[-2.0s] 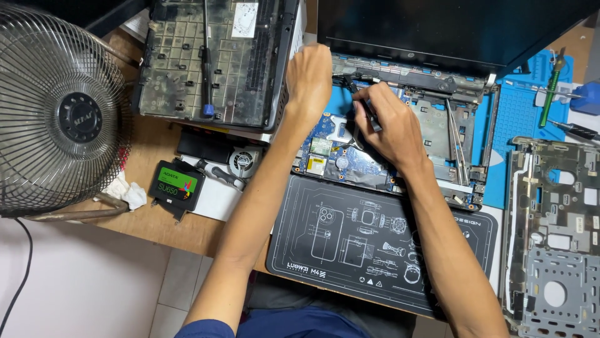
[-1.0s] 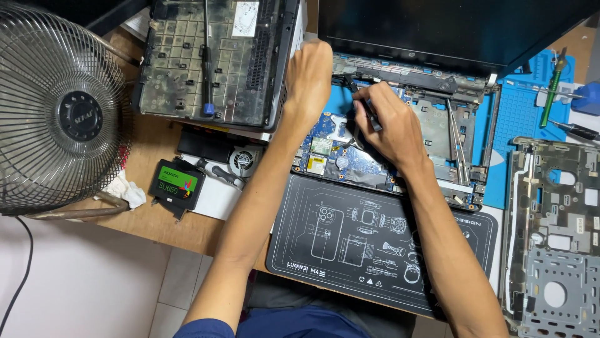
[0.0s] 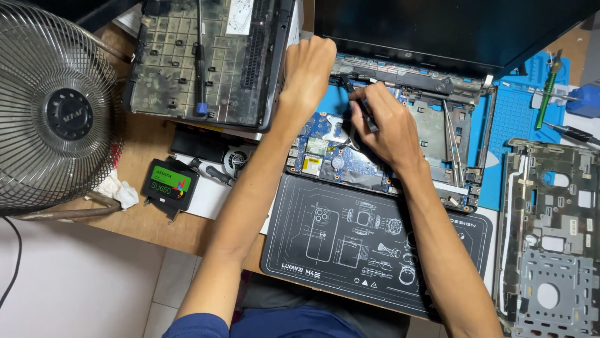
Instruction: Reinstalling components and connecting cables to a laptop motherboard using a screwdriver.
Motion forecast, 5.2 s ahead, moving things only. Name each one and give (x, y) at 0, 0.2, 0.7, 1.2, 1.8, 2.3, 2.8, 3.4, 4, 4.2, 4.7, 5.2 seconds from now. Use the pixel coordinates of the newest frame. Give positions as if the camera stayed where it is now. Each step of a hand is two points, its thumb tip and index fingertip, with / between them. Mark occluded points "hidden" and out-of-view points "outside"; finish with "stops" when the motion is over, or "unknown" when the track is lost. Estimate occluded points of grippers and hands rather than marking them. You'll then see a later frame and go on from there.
black tweezers: (364, 108) (363, 107) (363, 107) (364, 107) (363, 107) (363, 106) (362, 103) (371, 104) (370, 106) (369, 106) (370, 103) (380, 99)
thin black laptop cable: (342, 81) (342, 80) (342, 80) (343, 80) (342, 78) (342, 77) (343, 78) (349, 84) (353, 85) (353, 86) (353, 86) (347, 87)
left hand: (310, 66)/(322, 72) (310, 66)/(321, 72) (310, 65)/(320, 72) (313, 71)/(321, 78) (312, 70)/(321, 76) (312, 71)/(322, 77) (311, 69)/(321, 78) (315, 84)/(328, 91) (326, 88)/(337, 95) stops
right hand: (354, 105)/(353, 101) (355, 105)/(353, 100) (355, 104)/(353, 100) (355, 105)/(353, 100) (355, 102)/(352, 97) (355, 101)/(352, 97) (355, 100)/(353, 96) (364, 93)/(364, 95) (361, 96)/(360, 95) (361, 99)/(360, 94) (360, 93)/(360, 91) (369, 91)/(365, 90)

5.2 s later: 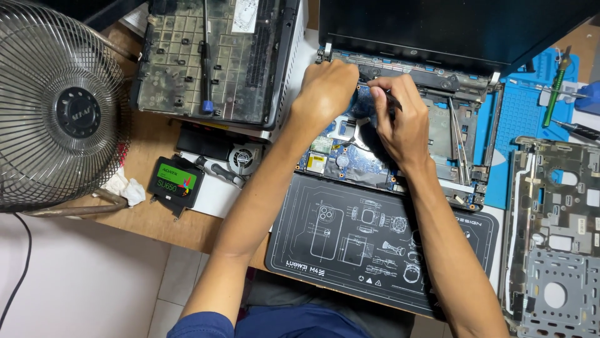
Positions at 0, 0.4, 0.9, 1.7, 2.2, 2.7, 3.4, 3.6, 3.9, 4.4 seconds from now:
black tweezers: (388, 97) (390, 97) (395, 92) (472, 93) (465, 101) (463, 130) stops
left hand: (332, 88)/(343, 94) (352, 99)/(347, 100) unknown
right hand: (377, 88)/(372, 88) (378, 85)/(371, 84) (385, 82)/(378, 84) (473, 96)/(480, 102) (457, 108)/(472, 103) (269, 189)/(264, 186) (278, 192)/(279, 183) (320, 179)/(318, 150) (397, 140)/(399, 109) (559, 89)/(584, 67)

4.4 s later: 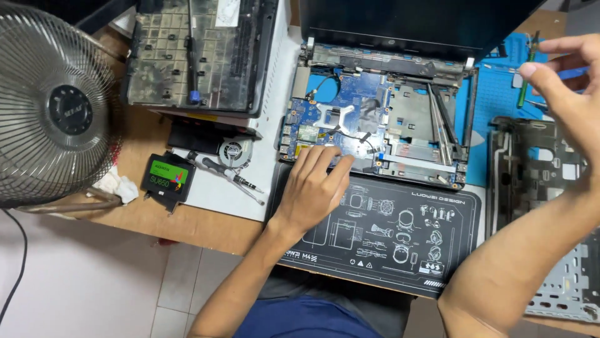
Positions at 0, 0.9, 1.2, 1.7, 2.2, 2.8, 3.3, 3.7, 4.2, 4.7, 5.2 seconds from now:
black precision screwdriver with silver cap: (542, 106) (542, 106) (554, 102) (552, 102) (517, 88) (454, 64) (354, 59) (325, 80) (317, 87) (317, 88) (322, 85)
left hand: (344, 169)/(350, 159) (393, 163)/(400, 152) (393, 170)/(400, 158) (389, 174)/(397, 160) (386, 167)/(391, 159) (375, 160)/(381, 152) (326, 125)/(332, 112) (290, 114)/(297, 95) (282, 115)/(290, 95) (291, 119)/(296, 97) (306, 114)/(308, 92)
right hand: (524, 66)/(545, 45) (566, 101)/(579, 92) (535, 105)/(541, 101) (531, 105)/(536, 103) (570, 87)/(573, 94) (455, 82)/(461, 52) (337, 66)/(340, 55) (322, 84)/(322, 67) (311, 90)/(315, 75) stops

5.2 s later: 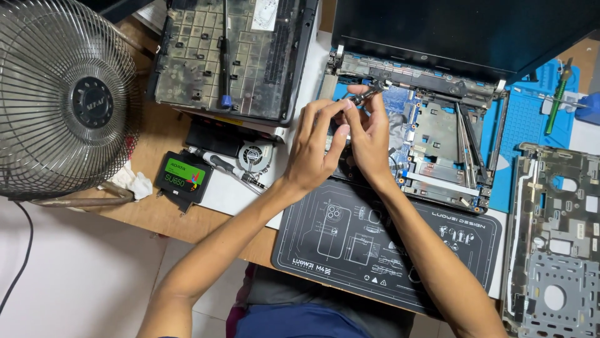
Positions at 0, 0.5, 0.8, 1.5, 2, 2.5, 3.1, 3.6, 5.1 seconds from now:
black precision screwdriver with silver cap: (361, 98) (358, 100) (358, 99) (359, 96) (341, 101) (326, 103) (325, 114) stops
left hand: (343, 126)/(347, 104) (338, 121)/(346, 106) (331, 115)/(335, 100) (322, 114)/(333, 97) (303, 108)/(320, 92) (321, 122)/(314, 87) (326, 131)/(328, 98) (324, 128)/(329, 99) (325, 126)/(328, 97)
right hand: (350, 102)/(351, 88) (350, 102)/(353, 87) (350, 101)/(353, 87) (357, 96)/(359, 79) (332, 112)/(335, 92) (318, 115)/(321, 101) (311, 119)/(324, 108) (310, 116)/(318, 101) (316, 118)/(328, 100)

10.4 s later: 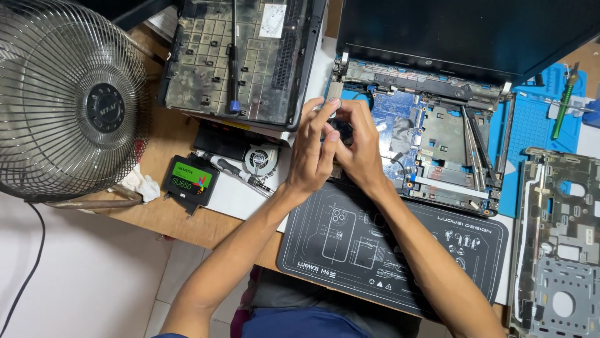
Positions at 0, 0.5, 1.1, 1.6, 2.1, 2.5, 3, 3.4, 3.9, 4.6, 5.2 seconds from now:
left hand: (332, 132)/(337, 105) (333, 131)/(335, 103) (333, 131)/(336, 102) (332, 132)/(335, 103) (332, 132)/(336, 104) (334, 132)/(337, 104) (334, 132)/(338, 102) (332, 132)/(336, 104) (333, 132)/(336, 102) (333, 132)/(337, 102) (333, 128)/(324, 92)

